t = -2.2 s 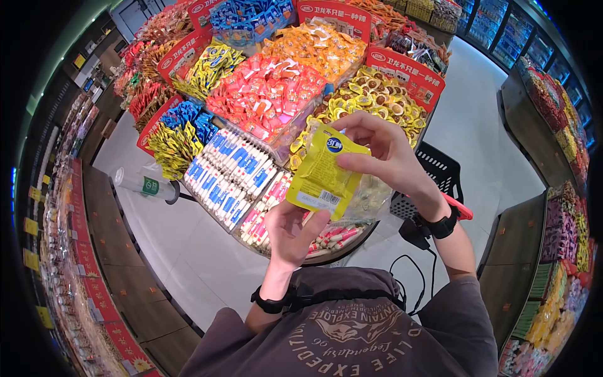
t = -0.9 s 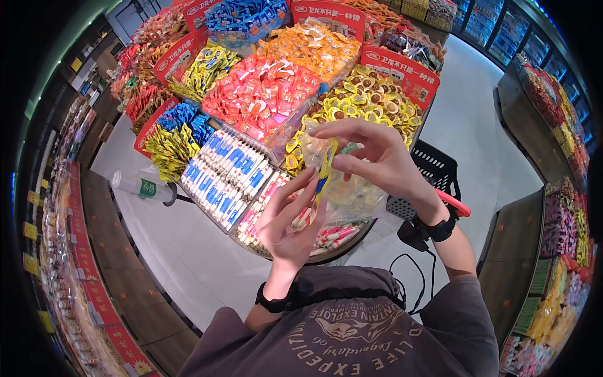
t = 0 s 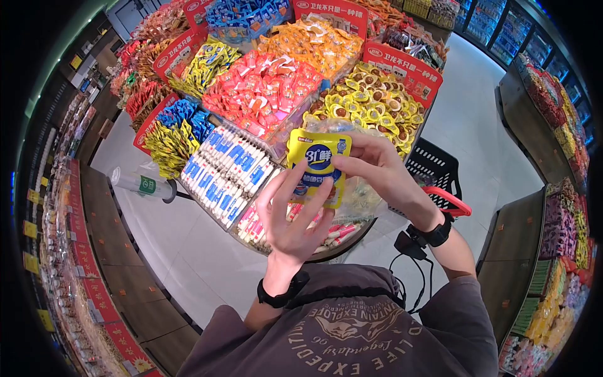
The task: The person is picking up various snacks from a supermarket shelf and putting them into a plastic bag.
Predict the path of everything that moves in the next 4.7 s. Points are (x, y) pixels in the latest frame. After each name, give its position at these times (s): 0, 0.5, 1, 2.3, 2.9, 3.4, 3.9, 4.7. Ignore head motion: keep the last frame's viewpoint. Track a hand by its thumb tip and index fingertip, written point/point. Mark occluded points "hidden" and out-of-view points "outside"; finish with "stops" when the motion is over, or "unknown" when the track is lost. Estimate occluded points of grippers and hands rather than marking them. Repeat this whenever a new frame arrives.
yellow snack packet: (318, 168) (329, 163) (317, 170) (330, 171) (362, 242) (338, 164) (353, 157) (339, 179)
clear plastic bag: (349, 184) (349, 184) (349, 184) (349, 184) (352, 160) (351, 160) (351, 156) (314, 153)
left hand: (314, 202)/(327, 180) (328, 197)/(310, 176) (298, 195)/(301, 179) (314, 192)/(323, 165) (323, 202)/(326, 190) (331, 208)/(336, 193) (326, 205)/(330, 191) (271, 181)/(275, 178)
right hand: (335, 162)/(318, 142) (349, 154)/(332, 127) (334, 154)/(313, 124) (323, 173)/(334, 169) (355, 238)/(349, 238) (347, 142)/(339, 139) (338, 182)/(332, 173) (360, 163)/(361, 159)

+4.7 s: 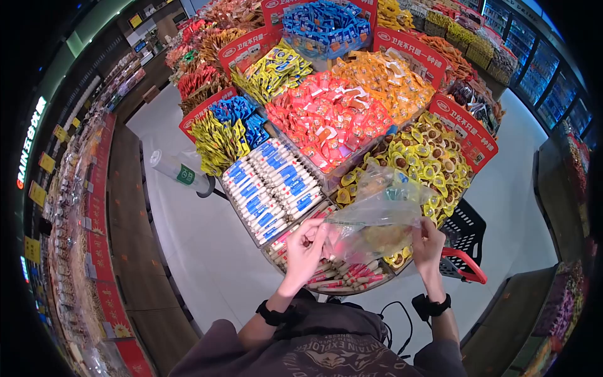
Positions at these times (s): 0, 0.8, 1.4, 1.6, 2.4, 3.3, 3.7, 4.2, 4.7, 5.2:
yellow snack packet: (386, 236) (260, 237) (257, 191) (256, 178) (263, 196) (263, 196) (263, 196) hidden hidden hidden
clear plastic bag: (377, 215) (254, 183) (252, 186) (253, 181) (274, 190) stops
left hand: (325, 226)/(329, 223) (212, 149)/(223, 147) (215, 168)/(222, 155) (249, 219)/(237, 184) (253, 238)/(253, 226) (250, 243)/(248, 234) (225, 242)/(224, 235) (218, 205)/(220, 200) (207, 207)/(210, 203) (207, 207)/(210, 203)
right hand: (409, 225)/(411, 222) (327, 148)/(323, 159) (299, 195)/(314, 191) (284, 186)/(300, 159) (296, 237)/(320, 221) (256, 280)/(254, 269) (215, 262)/(213, 252) (218, 142)/(233, 135) (231, 113)/(234, 113) (230, 106)/(234, 108)

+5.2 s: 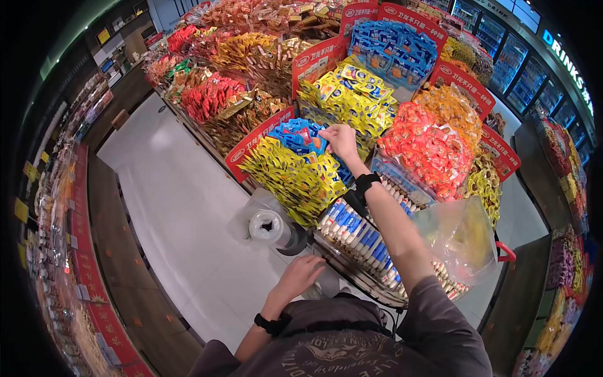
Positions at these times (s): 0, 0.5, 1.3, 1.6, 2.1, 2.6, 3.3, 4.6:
blue fish tofu packet: (321, 143) (327, 163) (424, 236) (449, 249) (461, 256) (473, 263) (472, 262) (469, 252)
left hand: (324, 267)/(322, 260) (336, 256)/(334, 244) (404, 242)/(404, 239) (430, 259)/(430, 253) (443, 264)/(445, 260) (456, 269)/(457, 263) (464, 275)/(467, 266) (464, 257)/(463, 246)
right hand: (321, 131)/(323, 134) (349, 159)/(346, 165) (443, 244)/(439, 224) (464, 256)/(459, 236) (475, 260)/(480, 237) (477, 265)/(489, 252) (470, 276)/(475, 265) (478, 261)/(481, 250)

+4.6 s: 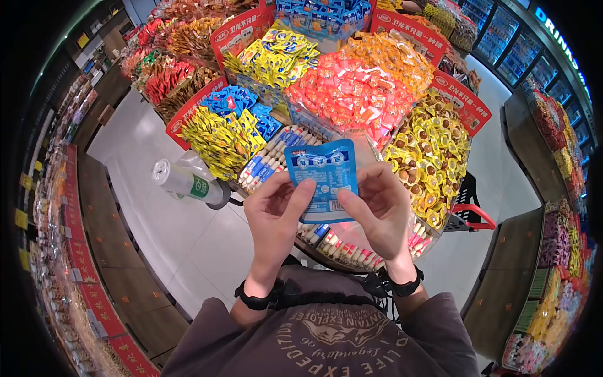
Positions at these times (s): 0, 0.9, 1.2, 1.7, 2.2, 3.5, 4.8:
clear plastic bag: (366, 160) (366, 160) (366, 160) (366, 160) (366, 160) (370, 195) (361, 200)
blue fish tofu packet: (323, 181) (323, 181) (320, 180) (318, 175) (333, 173) (356, 189) (333, 185)
left hand: (310, 186)/(308, 172) (276, 182)/(297, 168) (303, 193)/(298, 169) (307, 196)/(296, 175) (313, 194)/(291, 166) (320, 180)/(317, 176) (330, 222)/(329, 203)
right hand: (340, 193)/(350, 180) (335, 189)/(347, 184) (331, 190)/(343, 182) (308, 207)/(313, 165) (345, 177)/(350, 150) (366, 202)/(373, 191) (348, 201)/(347, 187)

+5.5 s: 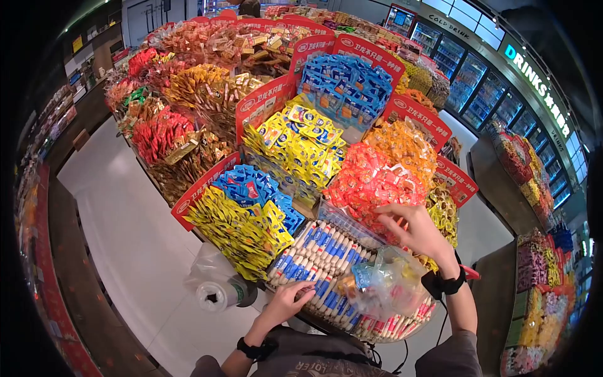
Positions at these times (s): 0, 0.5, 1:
left hand: (313, 291)/(313, 282) (306, 291)/(308, 282) (299, 284)/(302, 276)
right hand: (382, 228)/(379, 221) (372, 117)/(372, 105) (372, 107)/(369, 101)

